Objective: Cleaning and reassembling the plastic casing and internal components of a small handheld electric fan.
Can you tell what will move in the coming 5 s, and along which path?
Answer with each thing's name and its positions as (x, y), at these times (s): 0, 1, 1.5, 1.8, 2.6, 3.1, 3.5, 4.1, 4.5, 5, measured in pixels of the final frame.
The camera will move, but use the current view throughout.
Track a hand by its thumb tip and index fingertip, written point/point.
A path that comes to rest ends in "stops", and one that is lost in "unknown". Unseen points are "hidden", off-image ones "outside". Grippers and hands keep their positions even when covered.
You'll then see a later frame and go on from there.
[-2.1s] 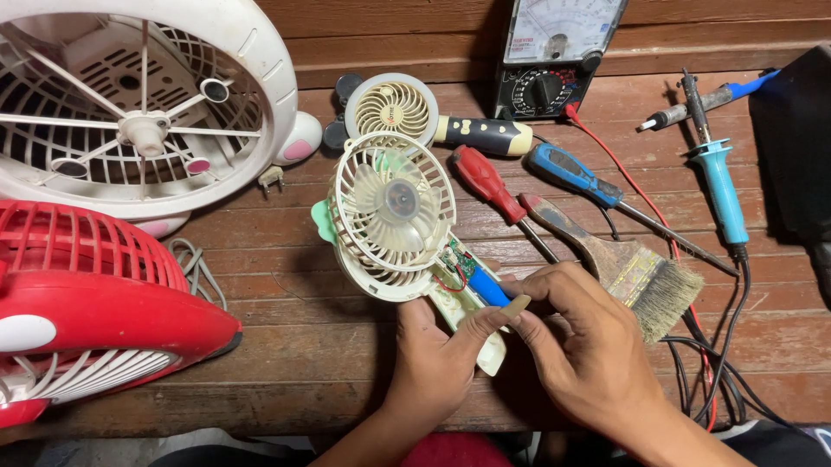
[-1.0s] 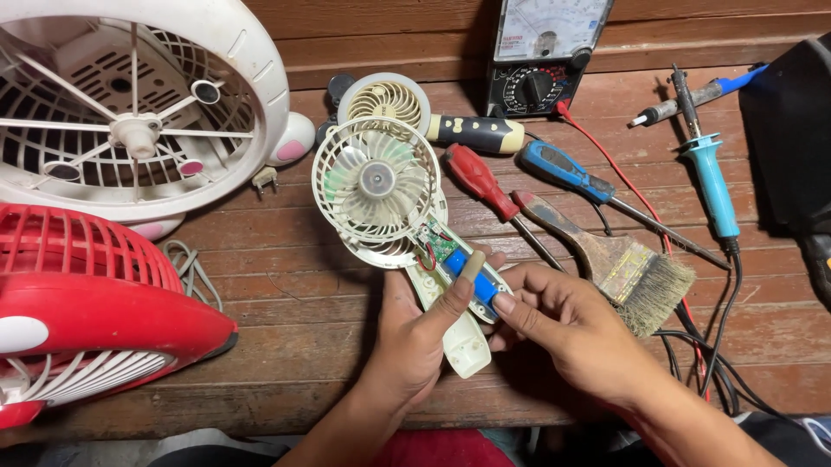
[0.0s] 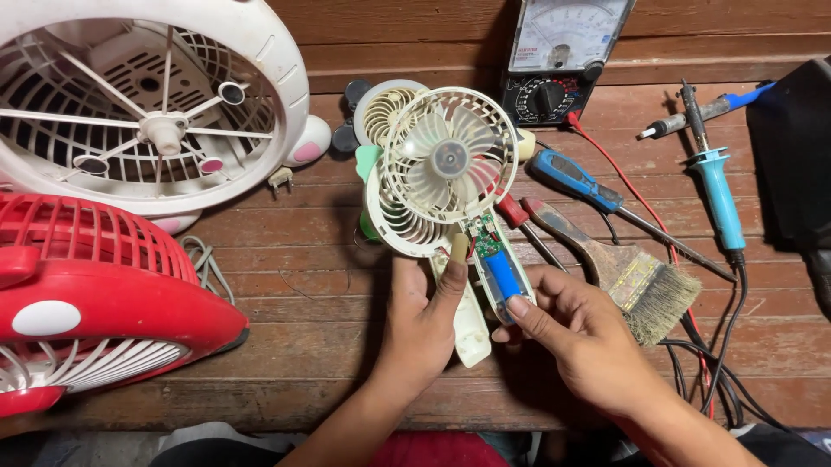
mint green and cream handheld fan: (445, 208) (456, 209) (444, 208) (435, 204) (445, 205) (446, 203) (454, 202) (444, 227) (460, 223) (424, 262)
left hand: (461, 258)/(438, 208) (448, 259)/(495, 243) (448, 253)/(456, 219) (456, 258)/(461, 221) (481, 287)/(435, 210) (489, 290)/(423, 203) (485, 295)/(417, 237) (499, 303)/(426, 256) (511, 310)/(442, 255) (468, 339)/(497, 246)
right hand: (511, 306)/(496, 293) (513, 297)/(503, 278) (512, 303)/(502, 278) (526, 289)/(522, 275) (516, 306)/(526, 283) (507, 306)/(525, 289) (502, 303)/(511, 290) (493, 296)/(490, 300) (523, 283)/(521, 293) (506, 312)/(497, 315)

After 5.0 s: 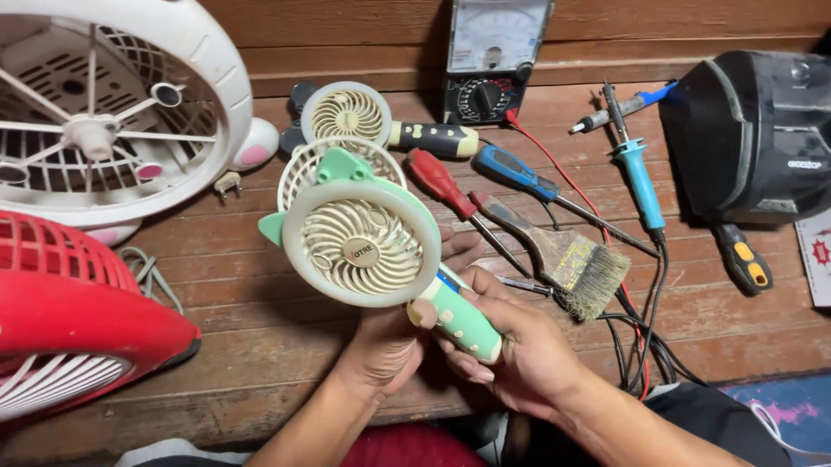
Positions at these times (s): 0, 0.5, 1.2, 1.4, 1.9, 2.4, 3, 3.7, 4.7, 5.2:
mint green and cream handheld fan: (380, 253) (361, 261) (375, 229) (381, 226) (375, 226) (388, 223) (398, 241) (400, 229) (425, 228) (415, 231)
left hand: (423, 318)/(450, 234) (438, 269)/(430, 279) (430, 274)/(432, 248) (428, 261)/(438, 248) (421, 255)/(428, 236) (420, 251)/(413, 256) (429, 266)/(426, 265) (405, 259)/(404, 224) (457, 288)/(433, 259) (464, 291)/(421, 284)
right hand: (462, 297)/(455, 301) (457, 280)/(448, 293) (443, 315)/(445, 284) (445, 311)/(448, 276) (450, 300)/(441, 276) (461, 286)/(437, 281) (449, 286)/(473, 301) (460, 277)/(475, 281) (464, 278)/(478, 282) (456, 281)/(462, 263)

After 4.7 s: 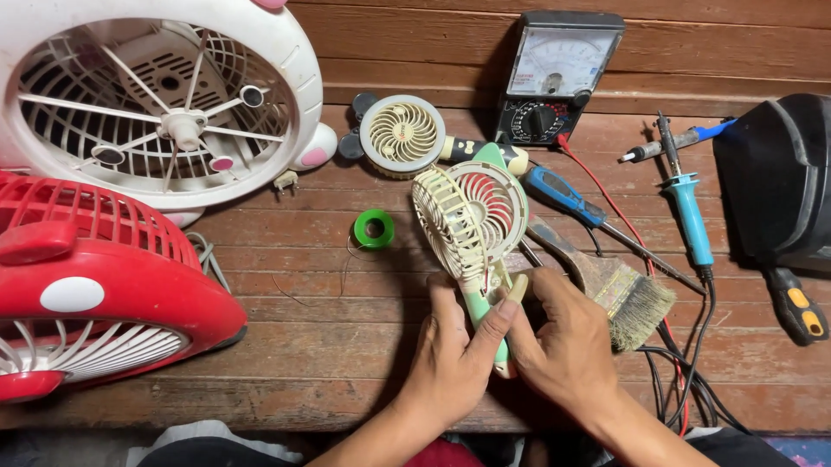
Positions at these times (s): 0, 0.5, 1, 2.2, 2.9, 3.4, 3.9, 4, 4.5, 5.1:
mint green and cream handheld fan: (474, 244) (462, 245) (451, 245) (450, 240) (467, 228) (449, 250) (462, 233) (461, 229) (448, 239) (448, 237)
left hand: (504, 306)/(478, 274) (509, 310)/(462, 299) (493, 287)/(462, 285) (459, 297)/(470, 272) (458, 296)/(461, 289) (484, 281)/(487, 252) (475, 275)/(476, 248) (480, 272)/(481, 247) (467, 272)/(469, 259) (475, 279)/(455, 238)
right hand: (507, 297)/(520, 302) (499, 299)/(505, 282) (501, 298)/(501, 282) (498, 282)/(502, 250) (512, 285)/(510, 250) (499, 306)/(488, 283) (517, 296)/(504, 288) (515, 295)/(500, 280) (505, 307)/(504, 298) (500, 328)/(492, 287)

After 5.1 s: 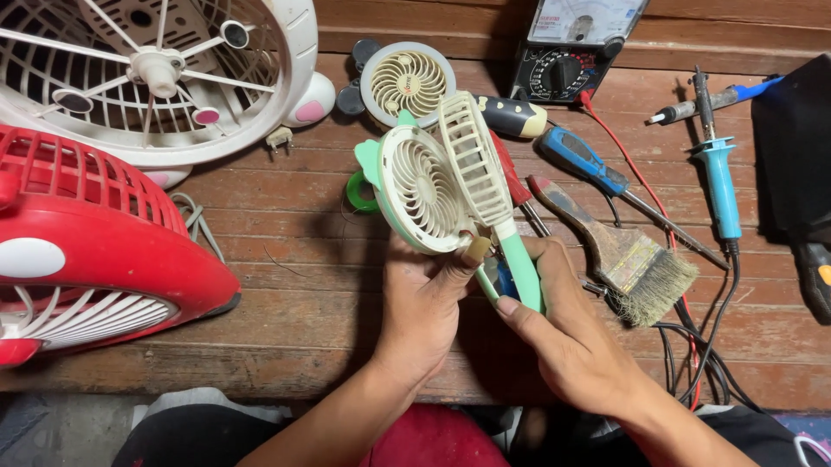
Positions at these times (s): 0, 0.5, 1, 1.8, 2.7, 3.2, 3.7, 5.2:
mint green and cream handheld fan: (454, 201) (443, 204) (440, 203) (449, 204) (426, 189) (426, 201) (429, 213) (469, 244)
left hand: (485, 248)/(463, 203) (482, 238)/(442, 188) (471, 242)/(439, 193) (489, 238)/(476, 218) (476, 241)/(483, 199) (463, 252)/(503, 234) (475, 268)/(501, 220) (444, 252)/(400, 171)
right hand: (508, 301)/(500, 257) (498, 299)/(487, 251) (487, 304)/(478, 238) (481, 306)/(499, 251) (487, 291)/(503, 295) (488, 301)/(505, 257) (498, 294)/(517, 260) (499, 276)/(518, 248)

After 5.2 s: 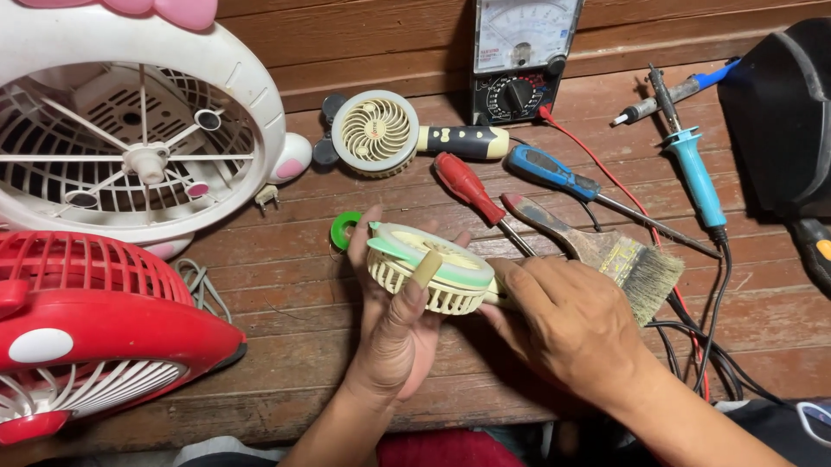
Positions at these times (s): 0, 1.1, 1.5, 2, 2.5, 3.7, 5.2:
mint green and cream handheld fan: (444, 272) (423, 262) (422, 262) (421, 263) (424, 263) (417, 263) (403, 264)
left hand: (414, 286)/(375, 212) (377, 260)/(356, 209) (376, 259)/(352, 210) (377, 265)/(354, 209) (386, 250)/(358, 212) (363, 245)/(357, 195) (329, 214)/(368, 181)
right hand: (477, 299)/(493, 270) (483, 292)/(503, 256) (483, 294)/(503, 254) (480, 296)/(497, 257) (478, 292)/(497, 269) (466, 313)/(490, 278) (440, 371)/(452, 306)

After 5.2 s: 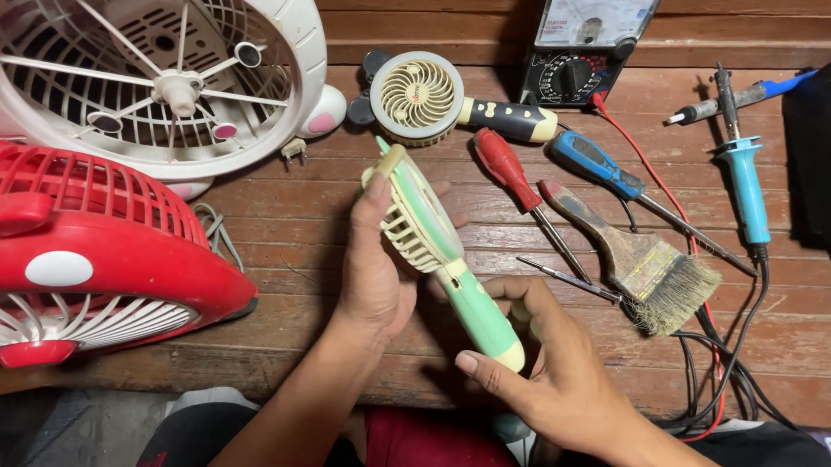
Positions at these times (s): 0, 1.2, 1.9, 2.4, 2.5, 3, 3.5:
mint green and cream handheld fan: (439, 246) (423, 231) (422, 235) (435, 242) (433, 240) (427, 243) (464, 252)
left hand: (374, 183)/(410, 154) (369, 226)/(402, 168) (312, 217)/(382, 169) (347, 211)/(410, 173) (342, 211)/(408, 173) (337, 209)/(398, 177) (347, 237)/(394, 182)
right hand: (463, 362)/(482, 297) (494, 325)/(480, 295) (484, 329)/(502, 270) (503, 321)/(482, 314) (504, 320)/(481, 305) (496, 328)/(488, 286) (555, 290)/(540, 245)

